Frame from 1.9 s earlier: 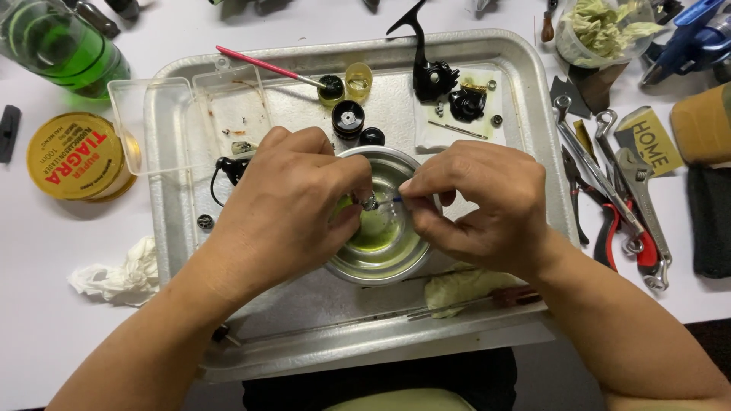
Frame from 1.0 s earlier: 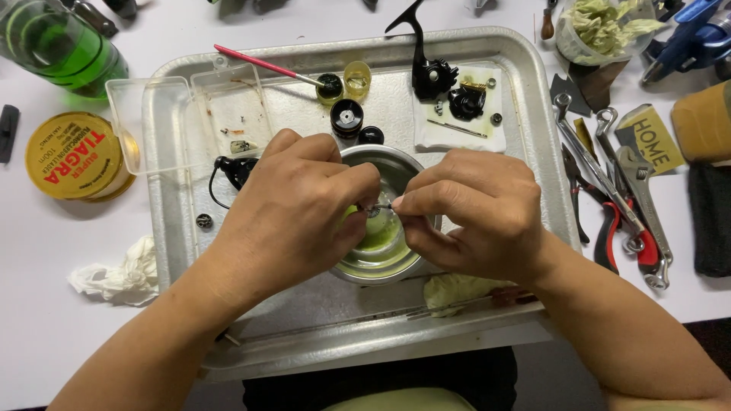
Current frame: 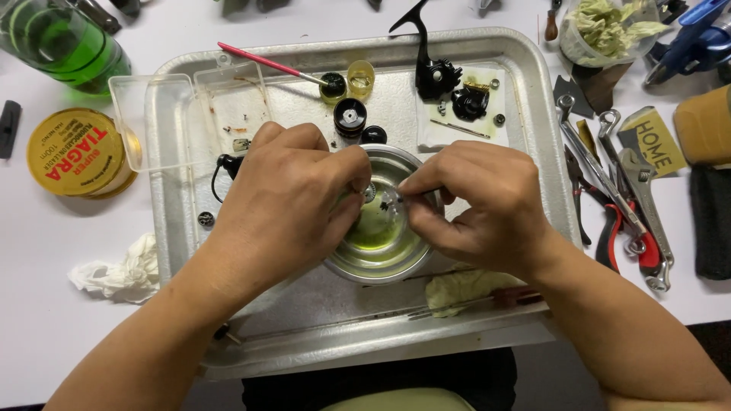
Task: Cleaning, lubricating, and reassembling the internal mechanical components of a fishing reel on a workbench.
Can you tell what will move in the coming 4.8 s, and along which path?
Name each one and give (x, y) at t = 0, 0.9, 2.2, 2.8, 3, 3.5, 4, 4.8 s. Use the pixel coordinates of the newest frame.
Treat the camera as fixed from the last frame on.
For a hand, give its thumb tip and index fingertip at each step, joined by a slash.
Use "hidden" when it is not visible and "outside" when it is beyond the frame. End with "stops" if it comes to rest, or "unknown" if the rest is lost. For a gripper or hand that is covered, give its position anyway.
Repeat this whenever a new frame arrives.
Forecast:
small blue-handled brush: (396, 200) (392, 207) (398, 199) (403, 189) (407, 186) (406, 190) (396, 208) (389, 219)
small silver metal reel part: (368, 193) (377, 200) (374, 203) (371, 193) (373, 193) (368, 191) (369, 180) (386, 172)
left hand: (359, 189)/(350, 189) (359, 190)/(352, 203) (361, 197)/(358, 203) (358, 195)/(356, 197) (359, 197)/(363, 190) (363, 190)/(364, 183) (360, 184)/(359, 178) (372, 171)/(371, 161)
right hand: (404, 194)/(406, 196) (399, 203)/(403, 208) (407, 189)/(412, 194) (413, 188)/(415, 185) (424, 178)/(423, 177) (417, 191)/(421, 184) (403, 207)/(413, 211) (404, 209)/(410, 218)

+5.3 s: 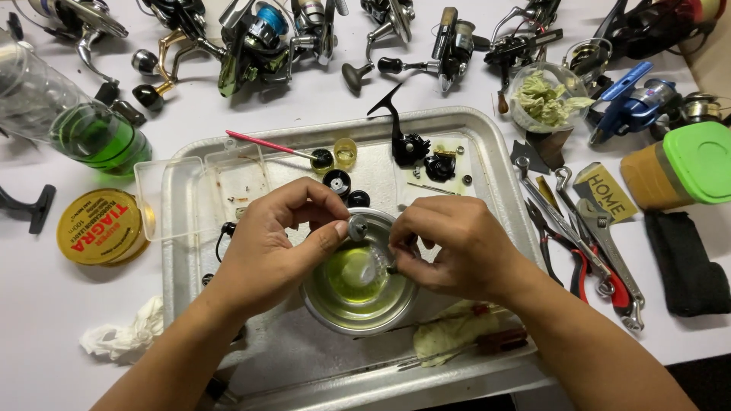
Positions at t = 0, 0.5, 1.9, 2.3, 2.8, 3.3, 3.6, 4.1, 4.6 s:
small blue-handled brush: (394, 269) (399, 247) (403, 245) (408, 238) stops
small silver metal reel part: (356, 228) (357, 230) (369, 238) (429, 162) (412, 187) (411, 195) stops
left hand: (347, 226)/(344, 220) (349, 227)/(344, 220) (364, 240)/(354, 217) (358, 234)/(352, 207) (364, 250)/(367, 217) (352, 244)/(379, 238) (348, 254)/(374, 246) (372, 254)/(377, 226) (366, 243)/(376, 237)
right hand: (393, 249)/(399, 246) (410, 225)/(405, 222) (373, 236)/(383, 232) (445, 159)/(454, 157) (424, 186)/(425, 179) (457, 205)/(463, 190) (484, 251)/(492, 245) (473, 268)/(477, 263) (465, 266)/(467, 260)

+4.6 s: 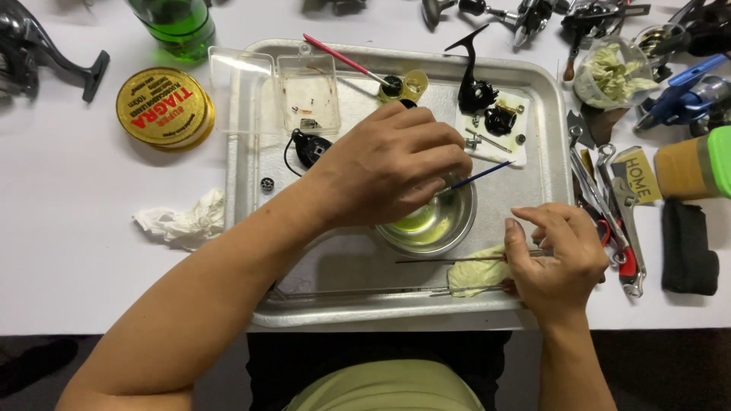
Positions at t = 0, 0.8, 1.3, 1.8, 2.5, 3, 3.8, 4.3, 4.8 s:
pale green crumpled tissue: (477, 273) (477, 273) (477, 273) (479, 274) (527, 227) (532, 221) (529, 222) (529, 235) (526, 248)
left hand: (446, 173)/(463, 166) (437, 151)/(446, 164) (436, 163)/(464, 164) (428, 155)/(448, 165) (497, 210)/(517, 165) (516, 227)/(510, 244) (532, 235)/(530, 237) (543, 246)/(529, 251) (532, 243)/(489, 218)
right hand: (513, 216)/(518, 211) (509, 232)/(512, 221) (511, 239)/(509, 228) (502, 261)/(508, 254) (559, 240)/(564, 240) (553, 235)/(562, 215) (537, 244)/(546, 228) (530, 261)/(527, 253) (550, 236)/(541, 235)

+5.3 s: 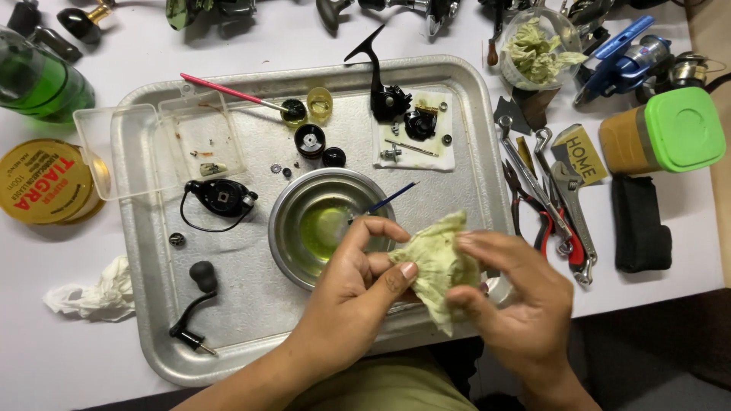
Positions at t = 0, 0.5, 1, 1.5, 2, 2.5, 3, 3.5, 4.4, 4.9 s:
pale green crumpled tissue: (439, 265) (469, 254) (451, 292) (511, 228) (492, 227) (459, 291) (453, 277) (428, 297) (373, 367) (274, 339)
left hand: (412, 266)/(406, 244) (419, 278)/(442, 241) (449, 293)/(449, 248) (449, 307)/(480, 259) (424, 302)/(447, 257) (436, 293)/(441, 283) (412, 291)/(414, 304) (441, 319)/(426, 289) (349, 352)/(360, 366) (245, 329)/(264, 322)
right hand: (446, 299)/(462, 247) (486, 268)/(467, 276) (461, 314)/(438, 321) (541, 235)/(510, 220) (514, 237)/(486, 212) (438, 288)/(457, 296) (483, 267)/(461, 267) (440, 303)/(445, 283) (438, 240)/(428, 216) (394, 224)/(389, 196)

